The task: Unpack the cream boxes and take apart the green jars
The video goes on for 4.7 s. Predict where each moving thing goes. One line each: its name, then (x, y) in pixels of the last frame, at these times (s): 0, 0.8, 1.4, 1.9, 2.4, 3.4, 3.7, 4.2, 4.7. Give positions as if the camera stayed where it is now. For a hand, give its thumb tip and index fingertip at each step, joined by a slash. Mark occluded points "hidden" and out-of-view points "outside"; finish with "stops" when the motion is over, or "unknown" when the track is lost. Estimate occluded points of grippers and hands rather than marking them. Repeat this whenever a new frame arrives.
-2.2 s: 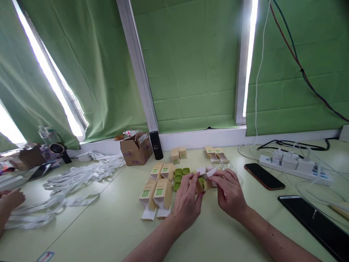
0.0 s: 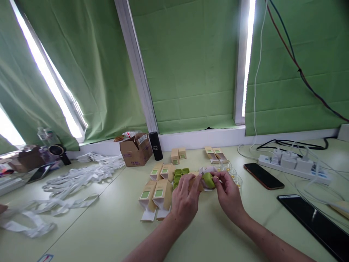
cream carton with green label: (196, 180) (197, 179) (189, 175) (185, 173) (187, 172) (192, 175) (199, 182) (205, 173) (204, 174)
green jar lid with gold ring: (208, 180) (205, 201) (215, 212) (207, 190) (207, 196) (208, 205) stops
clear square jar base: hidden hidden (208, 203) (207, 202) (207, 205) (207, 214) stops
left hand: (196, 187)/(201, 175) (197, 189)/(204, 177) (185, 182)/(188, 166) (186, 179)/(182, 164) (185, 175)/(182, 166) (185, 176)/(188, 171) (189, 177)/(191, 170) (196, 184)/(193, 171) (197, 185)/(194, 172)
right hand: (213, 177)/(213, 179) (203, 189)/(209, 193) (215, 202)/(214, 204) (207, 184)/(208, 187) (207, 189)/(206, 194) (204, 189)/(202, 187) (204, 186)/(197, 181) (209, 177)/(205, 177) (206, 180)/(205, 178)

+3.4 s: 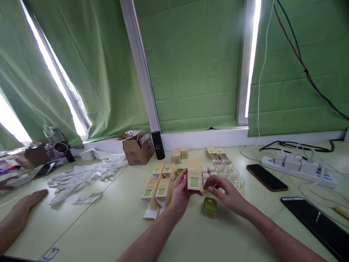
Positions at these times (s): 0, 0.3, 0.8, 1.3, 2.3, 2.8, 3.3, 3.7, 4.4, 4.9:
cream carton with green label: (195, 175) (202, 181) (208, 172) (207, 174) (208, 173) (208, 174) (207, 175) (208, 178) (204, 180) (208, 187)
left hand: (188, 175)/(191, 171) (192, 177)/(194, 169) (199, 184)/(196, 170) (200, 184)/(197, 171) (200, 186)/(198, 175) (196, 184)/(197, 174) (198, 182)/(196, 171) (193, 178)/(195, 171) (197, 181)/(195, 175) (193, 185)/(199, 189)
right hand: (207, 188)/(205, 187) (207, 185)/(200, 181) (212, 177)/(208, 177) (209, 180)/(208, 178) (212, 176)/(209, 179) (211, 179)/(207, 177) (213, 177)/(209, 178) (212, 176)/(210, 177) (209, 183)/(207, 178) (210, 187)/(213, 173)

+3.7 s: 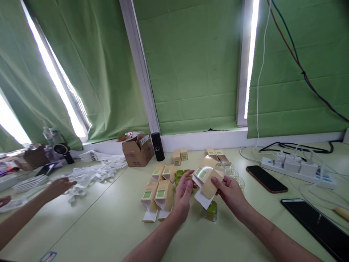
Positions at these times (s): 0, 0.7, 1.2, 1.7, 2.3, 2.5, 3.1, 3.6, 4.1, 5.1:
cream carton with green label: (208, 180) (204, 181) (207, 189) (207, 185) (194, 149) (198, 152) (202, 155) stops
green jar lid with gold ring: (211, 208) (211, 208) (211, 208) (211, 208) (211, 208) (211, 208) (211, 208) (211, 208) (211, 208) (201, 187)
clear square jar base: (210, 216) (210, 216) (210, 216) (210, 216) (210, 216) (210, 216) (210, 216) (210, 216) (210, 216) (205, 193)
left hand: (192, 180)/(194, 173) (196, 183)/(195, 177) (193, 187)/(198, 191) (190, 184)/(198, 187) (191, 148)/(187, 147) (195, 149)/(191, 148) (204, 155)/(201, 152) (206, 154)/(203, 151) (199, 180)/(207, 175) (204, 188)/(202, 184)
right hand: (212, 178)/(210, 179) (209, 185)/(206, 179) (210, 188)/(213, 175) (209, 188)/(210, 181) (211, 183)/(212, 179) (212, 182)/(212, 178) (211, 182)/(211, 178) (211, 182)/(211, 177) (210, 187)/(210, 192) (206, 193)/(202, 185)

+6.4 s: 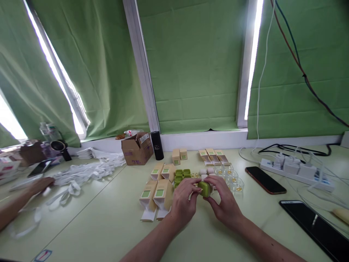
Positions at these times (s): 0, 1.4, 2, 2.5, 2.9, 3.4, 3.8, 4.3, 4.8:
green jar lid with gold ring: (204, 189) (187, 177) (190, 178) (189, 179) (193, 182) (197, 189) (202, 183) (199, 187) (199, 187)
clear square jar base: (209, 189) (230, 167) (243, 198) (245, 198) stops
white inner jar cup: hidden (193, 177) (195, 178) (196, 179) (198, 181) (202, 189) (208, 184) (205, 188) (205, 188)
left hand: (198, 190)/(202, 193) (186, 174)/(184, 177) (189, 175)/(186, 178) (190, 176)/(187, 179) (193, 181)/(189, 183) (197, 183)/(193, 187) (195, 178)/(193, 179) (202, 188)/(202, 179) (203, 189)/(203, 181)
right hand: (207, 195)/(205, 182) (235, 167)/(234, 169) (247, 194)/(246, 201) (246, 189)/(240, 186) (211, 186)/(201, 175) (205, 193)/(200, 184) (205, 187)/(206, 182) (203, 191)/(202, 183) (205, 192)/(200, 182)

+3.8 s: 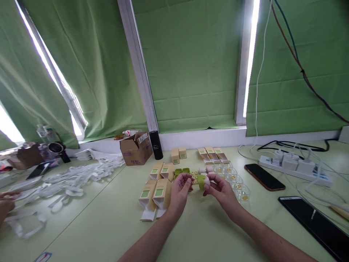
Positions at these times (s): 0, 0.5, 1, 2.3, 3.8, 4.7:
green jar lid with gold ring: (201, 182) (197, 186) (198, 186) (196, 186) (193, 177) (192, 178)
white inner jar cup: (207, 183) (204, 186) (204, 187) (203, 186) (212, 177) (217, 184)
left hand: (194, 177)/(192, 178) (200, 187)/(200, 178) (202, 188)/(202, 180) (198, 186)/(201, 180) (194, 180)/(190, 170) (193, 180)/(189, 171)
right hand: (204, 185)/(205, 181) (202, 189)/(201, 182) (204, 191)/(199, 181) (204, 189)/(199, 181) (212, 178)/(209, 171) (224, 188)/(215, 184)

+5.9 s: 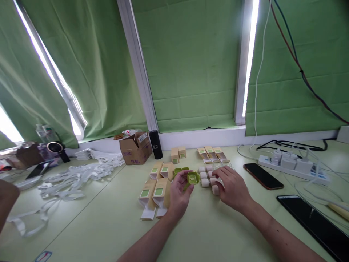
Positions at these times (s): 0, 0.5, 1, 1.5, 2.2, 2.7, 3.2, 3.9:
green jar lid with gold ring: (193, 178) (199, 180) (204, 185) (206, 185) (205, 186) (204, 188) (204, 189) (203, 184)
left hand: (196, 184)/(190, 172) (201, 188)/(194, 178) (203, 189)/(200, 180) (199, 186)/(199, 180) (198, 186)/(200, 185) (198, 186)/(198, 188) (199, 187)/(198, 190) (202, 188)/(200, 176)
right hand: (218, 182)/(212, 179) (204, 192)/(203, 176) (205, 191)/(206, 179) (205, 191)/(206, 179) (205, 193)/(203, 180) (205, 194)/(202, 182) (205, 195)/(202, 182) (203, 190)/(199, 176)

